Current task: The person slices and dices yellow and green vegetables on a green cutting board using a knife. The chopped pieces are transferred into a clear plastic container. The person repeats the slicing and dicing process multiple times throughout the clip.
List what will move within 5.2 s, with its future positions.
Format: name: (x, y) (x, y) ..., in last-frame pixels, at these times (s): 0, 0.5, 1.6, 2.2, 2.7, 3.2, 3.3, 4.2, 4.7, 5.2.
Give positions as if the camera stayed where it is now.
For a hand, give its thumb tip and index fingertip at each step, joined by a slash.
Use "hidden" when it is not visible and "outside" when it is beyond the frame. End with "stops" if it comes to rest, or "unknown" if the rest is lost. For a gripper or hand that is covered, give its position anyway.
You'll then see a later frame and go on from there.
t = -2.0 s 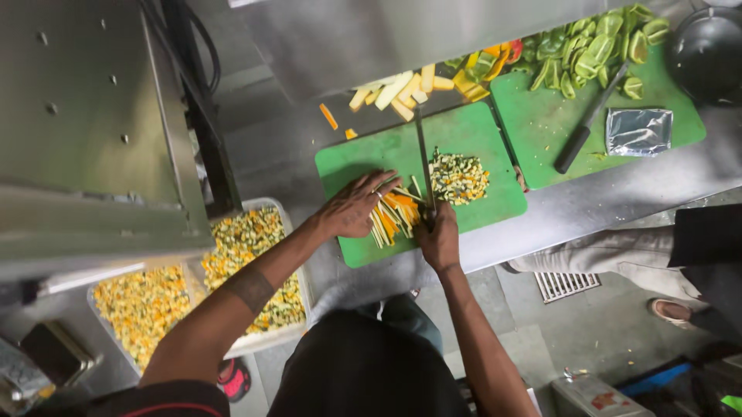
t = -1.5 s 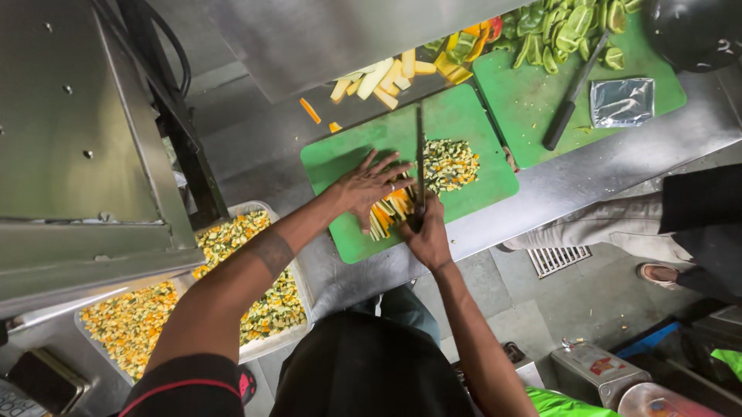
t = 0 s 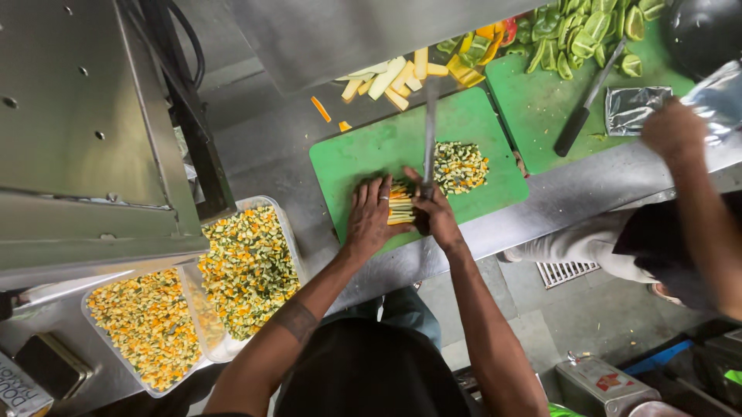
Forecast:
long black-handled knife: (429, 153) (407, 155) (400, 162) (399, 162) (426, 173) (409, 195) (409, 194) (404, 202) stops
left hand: (412, 229)/(387, 176) (414, 223)/(394, 181) (404, 235)/(395, 193) (399, 228)/(396, 209) (397, 225)/(390, 215) (397, 224)/(389, 214) (396, 224)/(390, 214) (392, 226)/(386, 214) stops
right hand: (409, 201)/(402, 171) (416, 206)/(407, 175) (410, 217)/(404, 187) (406, 217)/(404, 186) (432, 218)/(442, 208) (419, 230)/(432, 231) (419, 231)/(432, 233) (418, 244)/(425, 242) (420, 254)/(422, 248) (414, 245)/(420, 241)

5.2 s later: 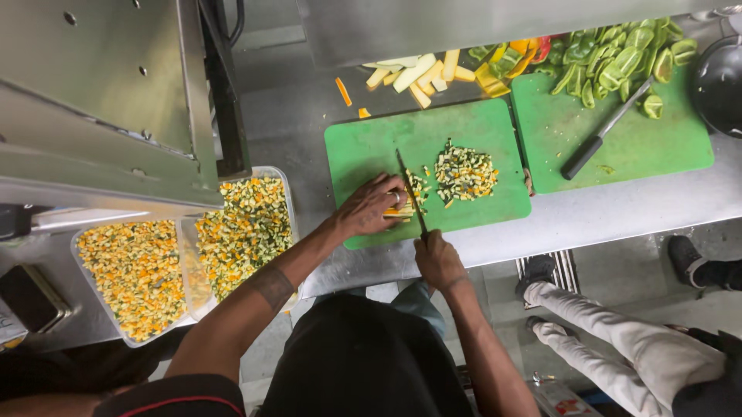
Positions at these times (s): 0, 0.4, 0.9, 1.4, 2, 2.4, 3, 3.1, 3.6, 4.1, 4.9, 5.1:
long black-handled knife: (414, 197) (409, 201) (408, 199) (407, 210) (409, 200) (404, 205) (404, 204) (405, 201) (398, 202) (397, 213) (408, 206) (408, 209)
bunch of thin yellow and green zucchini strips: (399, 205) (396, 204) (394, 203) (394, 206) (392, 208) stops
left hand: (402, 222)/(394, 207) (398, 221)/(393, 208) (397, 223)/(393, 207) (396, 221)/(391, 209) (394, 224)/(391, 207) (393, 223)/(389, 210) (390, 228)/(387, 209) (389, 226)/(385, 210) (391, 223)/(386, 212) (392, 222)/(386, 213) (391, 229)/(385, 188) (392, 228)/(389, 184)
right hand: (417, 244)/(424, 241) (412, 245)/(417, 243) (409, 247)/(421, 242) (410, 252)/(422, 246) (410, 246)/(418, 243) (403, 246)/(415, 244) (405, 248)/(416, 245) (407, 248)/(419, 247) (400, 251)/(408, 249) (400, 261)/(413, 261) (414, 252)/(418, 258) (411, 253)/(415, 260)

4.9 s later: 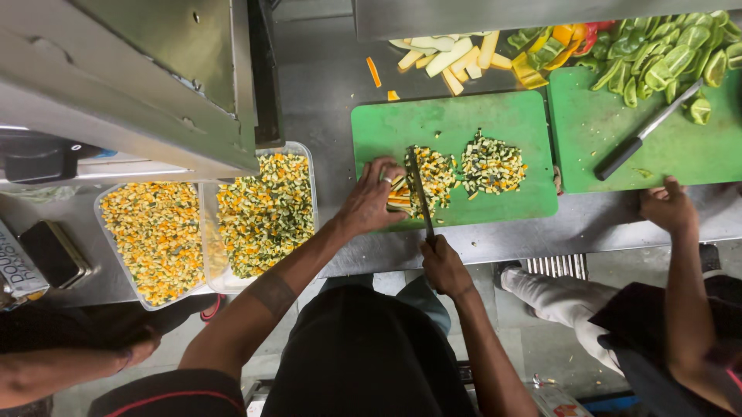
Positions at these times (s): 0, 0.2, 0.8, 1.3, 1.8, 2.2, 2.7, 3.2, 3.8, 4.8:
long black-handled knife: (422, 197) (422, 200) (417, 202) (418, 204) (412, 205) (407, 202) (408, 210) (408, 208) (401, 198) (394, 206)
left hand: (402, 219)/(400, 176) (404, 218)/(405, 172) (405, 221)/(406, 179) (409, 220)/(406, 183) (399, 212)/(397, 198) (400, 212)/(398, 201) (400, 215)/(397, 201) (399, 209)/(397, 200) (394, 209)/(393, 196) (387, 201)/(386, 197)
right hand: (423, 244)/(427, 250) (421, 244)/(424, 252) (416, 249)/(428, 248) (418, 252)/(428, 250) (412, 251)/(426, 253) (407, 255)/(414, 253) (407, 255)/(419, 252) (410, 251)/(423, 250) (402, 242)/(414, 240) (396, 250)/(403, 249)

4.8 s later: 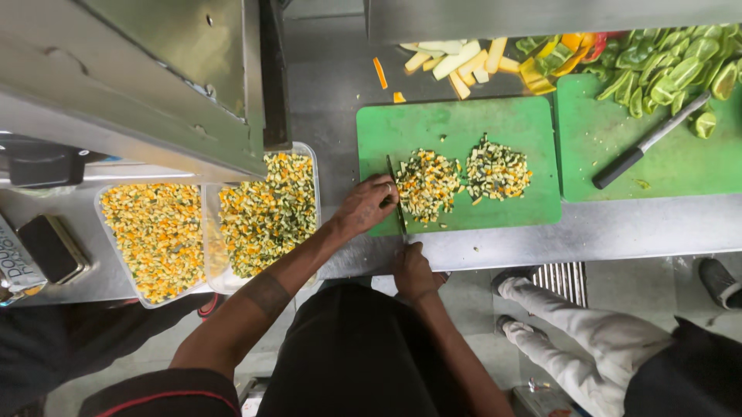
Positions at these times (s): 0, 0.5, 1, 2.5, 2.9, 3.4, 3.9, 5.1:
long black-handled knife: (399, 207) (403, 215) (435, 205) (316, 239) (328, 239) (368, 222) (562, 160) (563, 151)
pile of diced yellow and green zucchini: (497, 170) (497, 170) (497, 170) (497, 170) (497, 170) (497, 170) (497, 170) (460, 175)
left hand: (393, 203)/(392, 199) (393, 202)/(393, 198) (400, 194)/(396, 165) (275, 252)/(255, 226) (292, 269)/(273, 236) (272, 249)/(230, 227) (444, 188)/(406, 157) (458, 170)/(440, 139)
right hand: (399, 251)/(406, 251) (406, 262)/(415, 260) (430, 254)/(432, 261) (356, 259)/(357, 242) (366, 252)/(358, 267) (410, 250)/(403, 259) (564, 201)/(581, 186) (493, 177)/(484, 145)

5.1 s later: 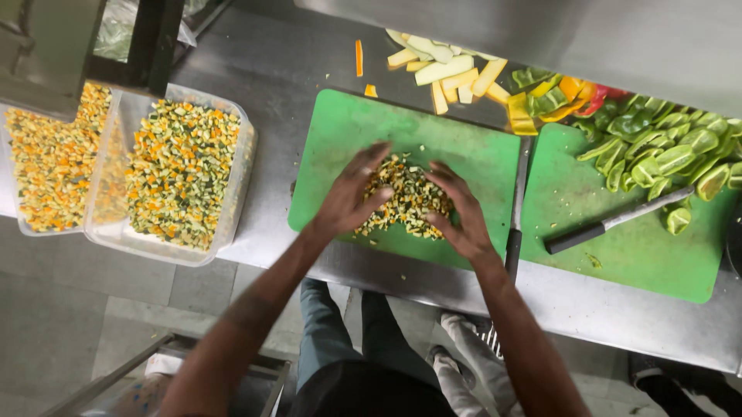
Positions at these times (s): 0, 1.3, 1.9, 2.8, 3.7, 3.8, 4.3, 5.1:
pile of diced yellow and green zucchini: (406, 199) (414, 183) (433, 185) (395, 199) (413, 200) (420, 205) (420, 188) (159, 202)
left hand: (389, 194)/(384, 151) (414, 168)/(415, 149) (415, 155)/(425, 142) (162, 239)/(174, 215) (412, 193)/(421, 174) (414, 193)/(423, 174) (416, 177)/(429, 161) (142, 193)/(158, 165)
right hand: (426, 215)/(431, 175) (426, 165)/(424, 152) (450, 161)/(432, 148) (323, 158)/(317, 150) (401, 214)/(427, 162) (408, 213)/(431, 167) (435, 177)/(429, 164) (195, 169)/(181, 157)

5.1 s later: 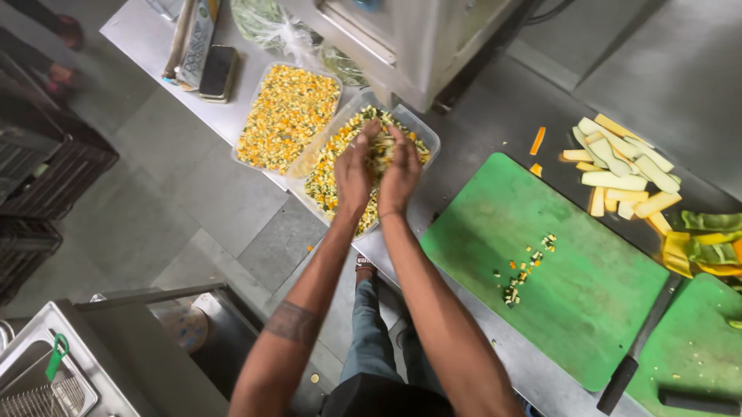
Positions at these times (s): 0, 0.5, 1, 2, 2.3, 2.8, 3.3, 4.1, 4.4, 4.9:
handful of pale zucchini slices: hidden hidden hidden hidden hidden (631, 153) (631, 153) (579, 171) (536, 225) (532, 228)
left hand: (366, 140)/(380, 128) (325, 164)/(332, 154) (470, 283)/(493, 300) (343, 165)/(334, 169) (380, 250)/(386, 246) (402, 266)/(412, 268) (510, 180)/(509, 178) (607, 158)/(610, 150) (552, 225)/(553, 208) (589, 204)/(608, 176)
right hand: (403, 144)/(395, 131) (418, 199)/(416, 189) (530, 215)/(518, 219) (467, 315)/(470, 308) (478, 348)/(477, 329) (471, 303)/(474, 298) (579, 278)/(612, 276) (606, 365)/(640, 374) (615, 364)/(650, 373) (617, 367)/(651, 378)

